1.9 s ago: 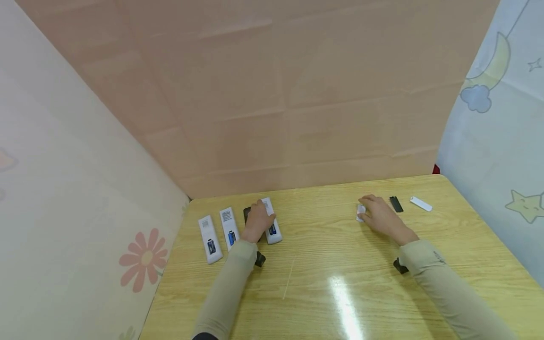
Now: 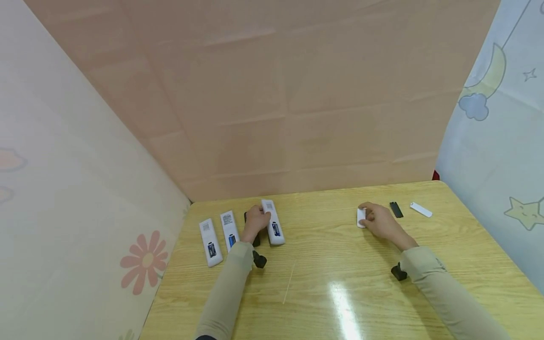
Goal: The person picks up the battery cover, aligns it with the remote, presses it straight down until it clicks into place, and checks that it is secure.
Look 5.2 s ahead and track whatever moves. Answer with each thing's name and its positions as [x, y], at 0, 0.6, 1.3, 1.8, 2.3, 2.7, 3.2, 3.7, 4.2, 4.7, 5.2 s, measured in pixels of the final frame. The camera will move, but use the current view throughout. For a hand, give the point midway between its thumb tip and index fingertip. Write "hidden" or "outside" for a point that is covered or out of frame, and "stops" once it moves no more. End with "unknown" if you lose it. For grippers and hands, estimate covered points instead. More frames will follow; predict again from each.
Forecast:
white remote control: [273, 222] [274, 220] [279, 219] [280, 217] [284, 216] [287, 215] [294, 214] [297, 214] [297, 213] [299, 212] [301, 211]
white battery cover: [361, 217] [358, 217] [346, 214] [340, 213] [336, 213] [332, 214] [332, 214] [328, 214] [326, 213] [322, 213] [319, 213]
left hand: [270, 213] [271, 212] [275, 208] [277, 207] [281, 206] [284, 204] [291, 204] [294, 204] [294, 202] stops
right hand: [366, 216] [364, 213] [353, 208] [346, 208] [342, 208] [339, 208] [338, 208] [335, 208] [332, 207] [329, 207] [326, 207]

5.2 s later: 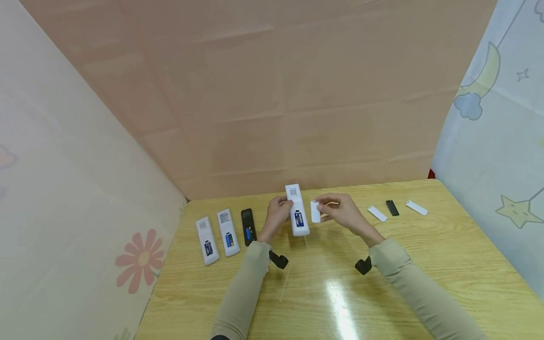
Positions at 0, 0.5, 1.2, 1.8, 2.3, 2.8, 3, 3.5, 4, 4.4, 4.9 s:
left hand: [294, 199] [298, 201] [301, 200] stops
right hand: [322, 206] [319, 208] [317, 208] [314, 210] stops

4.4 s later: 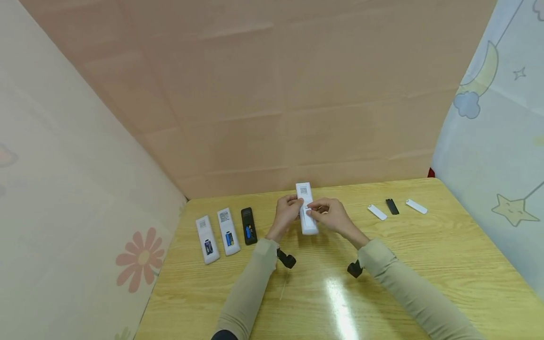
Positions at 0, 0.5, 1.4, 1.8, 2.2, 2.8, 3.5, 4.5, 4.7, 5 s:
white remote control: [307, 209] [307, 208] [307, 207] [307, 207] [306, 207] [306, 208] [302, 207] [288, 206] [285, 207] [281, 208]
white battery cover: [309, 216] [309, 216] [308, 217] [309, 218] [308, 219] [307, 220] [304, 219] [290, 218] [287, 219] [284, 220]
left hand: [306, 199] [306, 199] [305, 197] [306, 197] [306, 197] [304, 198] [300, 197] [285, 196] [283, 197] [279, 200]
right hand: [312, 212] [314, 210] [314, 211] [315, 211] [314, 213] [313, 213] [310, 213] [297, 219] [295, 219] [291, 221]

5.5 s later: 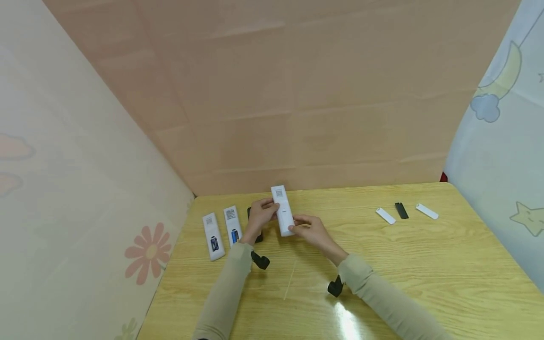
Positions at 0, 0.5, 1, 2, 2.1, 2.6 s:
white remote control: [283, 211] [281, 214] [278, 218] stops
white battery cover: [286, 223] [284, 226] [280, 229] stops
left hand: [280, 203] [278, 207] [277, 211] [275, 216] stops
right hand: [295, 225] [293, 227] [290, 230] [285, 233] stops

